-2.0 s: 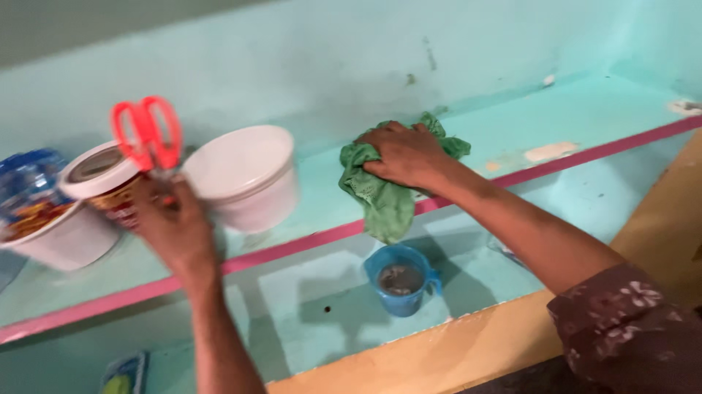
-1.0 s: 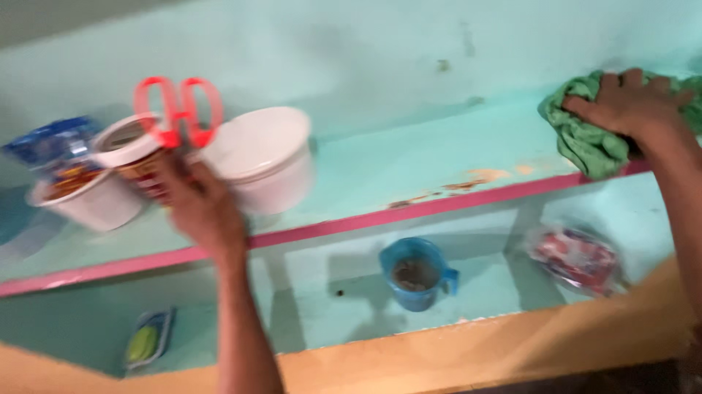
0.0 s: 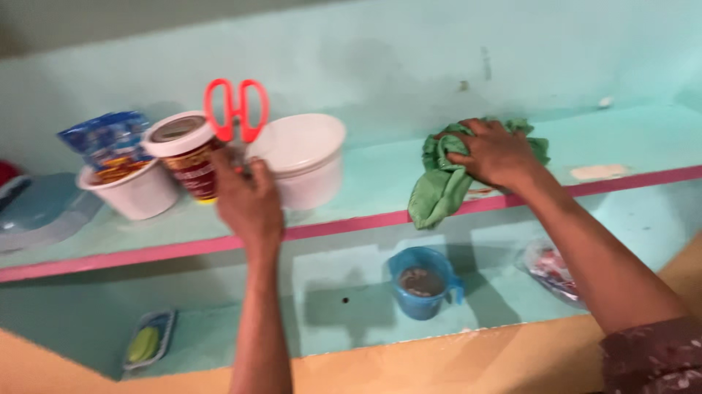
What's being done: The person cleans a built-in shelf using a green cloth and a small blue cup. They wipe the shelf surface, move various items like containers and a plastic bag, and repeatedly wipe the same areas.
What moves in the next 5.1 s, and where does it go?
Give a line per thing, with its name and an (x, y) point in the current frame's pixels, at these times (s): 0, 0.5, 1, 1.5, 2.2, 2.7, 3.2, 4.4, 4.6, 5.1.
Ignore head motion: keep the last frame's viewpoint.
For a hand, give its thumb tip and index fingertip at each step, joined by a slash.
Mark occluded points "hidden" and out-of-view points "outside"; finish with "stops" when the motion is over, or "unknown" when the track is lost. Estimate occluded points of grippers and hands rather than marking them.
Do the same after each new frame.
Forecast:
red-handled scissors: (237, 123) (356, 107) (398, 103) (264, 167) (242, 176) (255, 177) (290, 201) (248, 219) (235, 214) (372, 219)
green cloth: (466, 164) (611, 125) (541, 174) (548, 175) (313, 182) (351, 167) (258, 202) (240, 224) (241, 217) (335, 200)
wide white lidded tub: (299, 160) (400, 142) (440, 138) (463, 129) (463, 129) (463, 129) (463, 129) (454, 131) (532, 120) (654, 106)
left hand: (256, 160)/(232, 149) (350, 136)/(336, 132) (401, 125)/(382, 126) (272, 188)/(260, 201) (244, 209)/(248, 211) (245, 210)/(246, 205) (271, 223)/(237, 171) (224, 232)/(205, 212) (222, 223)/(201, 216) (339, 224)/(320, 201)
right hand: (459, 162)/(454, 138) (616, 121)/(627, 93) (519, 203)/(513, 157) (516, 218)/(496, 180) (263, 195)/(258, 147) (305, 175)/(313, 139) (266, 179)/(254, 159) (438, 155)/(498, 113) (509, 141)/(582, 99) (621, 127)/outside

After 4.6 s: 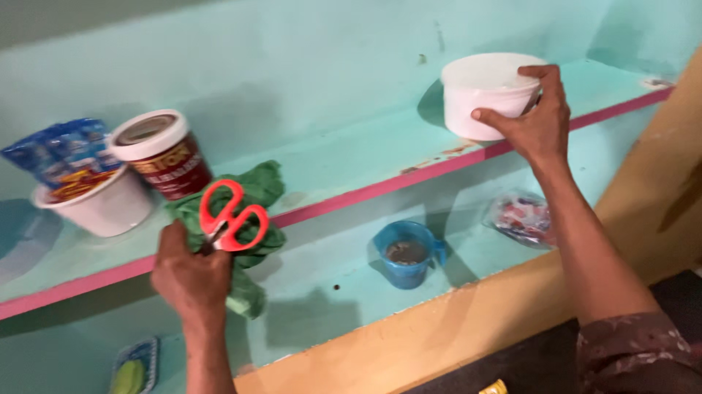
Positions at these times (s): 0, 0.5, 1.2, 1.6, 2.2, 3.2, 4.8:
red-handled scissors: (228, 222) (369, 202) (354, 196) (363, 196) (278, 203) (278, 224) (278, 206)
green cloth: (236, 224) (332, 191) (329, 189) (333, 190) (269, 218) (255, 221) (267, 218)
wide white lidded tub: (490, 95) (570, 77) (587, 62) (574, 67) hidden hidden hidden
maroon tub with white lid: (162, 155) (162, 155) (162, 155) (162, 155) (162, 155) (204, 137) hidden
left hand: (216, 234)/(193, 230) (338, 213)/(319, 193) (341, 203)/(325, 205) (348, 198)/(330, 201) (257, 223)/(236, 204) (251, 242)/(225, 222) (250, 232)/(229, 206)
right hand: (474, 116)/(525, 74) (553, 95)/(614, 48) (576, 81)/(634, 32) (562, 91)/(616, 48) (476, 96)/(526, 27) (198, 146)/(201, 93) unknown

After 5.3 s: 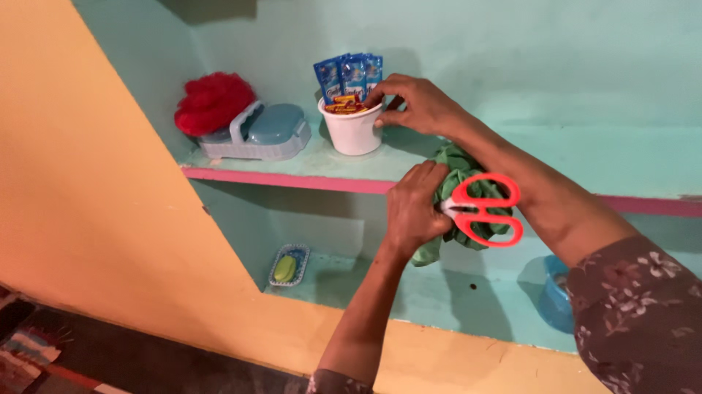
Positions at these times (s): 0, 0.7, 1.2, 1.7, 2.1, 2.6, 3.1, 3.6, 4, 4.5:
red-handled scissors: (474, 209) (399, 183) (573, 170) (685, 153) outside outside outside outside outside outside
green cloth: (461, 199) (376, 243) (586, 277) (688, 269) outside outside outside outside outside outside
white cup of sachets: (352, 119) (494, 115) (668, 132) outside outside outside stops
left hand: (441, 204)/(442, 170) (395, 200)/(391, 159) (580, 213)/(578, 193) outside/(622, 169) outside/(675, 172) outside/(698, 166) outside outside outside outside
right hand: (379, 122)/(372, 102) (540, 108)/(538, 98) outside outside outside outside outside outside outside outside

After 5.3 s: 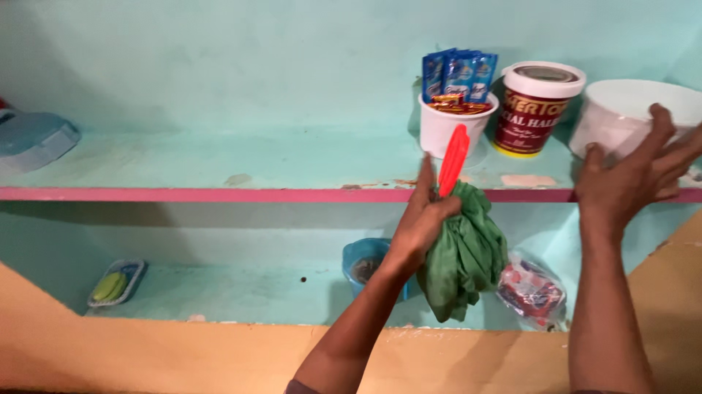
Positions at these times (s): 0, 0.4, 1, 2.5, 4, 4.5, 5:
red-handled scissors: (452, 167) (348, 220) (323, 237) (332, 277) (85, 298) (216, 267) (242, 275)
green cloth: (463, 252) (395, 293) (366, 297) (359, 315) (147, 308) (257, 301) (316, 293)
wide white lidded tub: (638, 120) (618, 114) (617, 123) hidden hidden hidden hidden
clear plastic bag with red contents: (531, 290) (531, 290) (531, 290) (494, 271) (218, 275) stops
left hand: (456, 203)/(426, 162) (375, 253)/(396, 229) (349, 254)/(355, 248) (345, 282)/(354, 281) (108, 293)/(121, 286) (216, 272)/(229, 272) (251, 280)/(258, 272)
right hand: (599, 167)/(650, 125) (615, 151)/(619, 152) (605, 168)/(627, 171) (493, 296)/(504, 270) (229, 284)/(217, 261) (261, 279)/(262, 258) (295, 306)/(308, 275)

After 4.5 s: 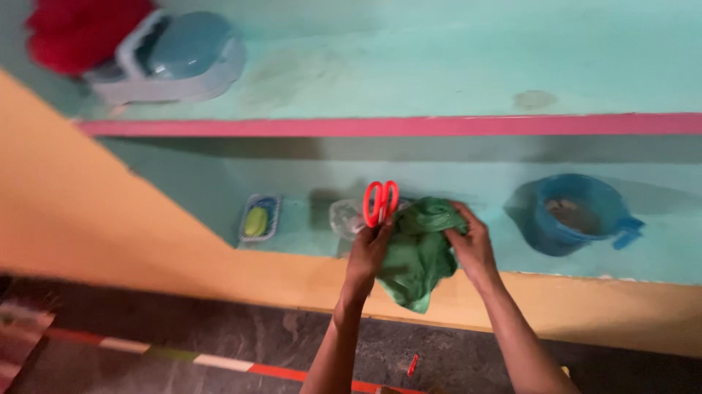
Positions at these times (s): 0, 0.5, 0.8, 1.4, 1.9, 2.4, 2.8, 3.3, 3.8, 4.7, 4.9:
red-handled scissors: (380, 213) (398, 220) (413, 225) (401, 94) (389, 69) stops
green cloth: (420, 250) (456, 235) (450, 230) (505, 199) (547, 44) (576, 41) stops
blue plastic mug: (576, 213) (576, 213) (576, 213) (576, 213) (576, 213) (576, 213) (576, 213) (569, 212) (482, 212) (437, 218) (438, 215)
small wet rag: (564, 210) (564, 210) (564, 210) (564, 210) (564, 210) (558, 217) (555, 222) (552, 226) (468, 199) (456, 195) (503, 183)
left hand: (389, 221)/(395, 220) (413, 227)/(416, 217) (412, 244)/(412, 229) (355, 123)/(373, 84) (373, 71)/(383, 28) (380, 43)/(376, 20) (548, 229)/(524, 202) (547, 214)/(523, 197) (462, 219)/(444, 198) (409, 212)/(403, 195) (410, 215)/(404, 194)
right hand: (439, 228)/(436, 203) (443, 251)/(454, 217) (431, 250)/(438, 221) (521, 234)/(522, 183) (580, 81)/outside (558, 228)/(540, 217) (538, 232)/(531, 231) (541, 225)/(533, 228) (463, 198)/(461, 195) (454, 180)/(445, 183) (507, 174)/(501, 169)

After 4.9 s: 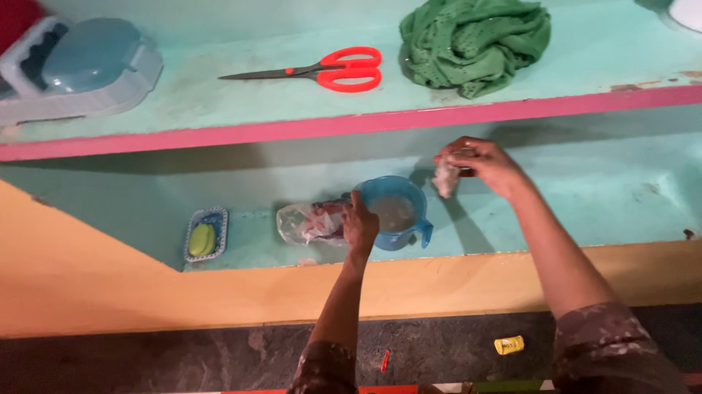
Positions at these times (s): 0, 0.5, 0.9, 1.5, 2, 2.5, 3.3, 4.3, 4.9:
blue plastic mug: (391, 212) (390, 214) (396, 213) (399, 211) (414, 210) (456, 210) (456, 213) (465, 210) (463, 209)
small wet rag: (446, 176) (463, 198) (531, 202) (616, 206) (460, 206) (653, 198) (661, 201) hidden (678, 226)
left hand: (365, 215)/(357, 195) (360, 214)/(353, 194) (360, 219)/(353, 201) (355, 219)/(346, 197) (367, 221)/(360, 201) (402, 214)/(392, 198) (401, 221)/(392, 203) (407, 218)/(397, 200) (409, 217)/(398, 200)
right hand: (448, 167)/(442, 163) (480, 179)/(475, 173) (432, 231)/(430, 229) (578, 207)/(593, 195) (457, 218)/(450, 214) (642, 201)/(635, 196) (649, 206)/(647, 202) (512, 218)/(523, 203) (653, 228)/(654, 226)

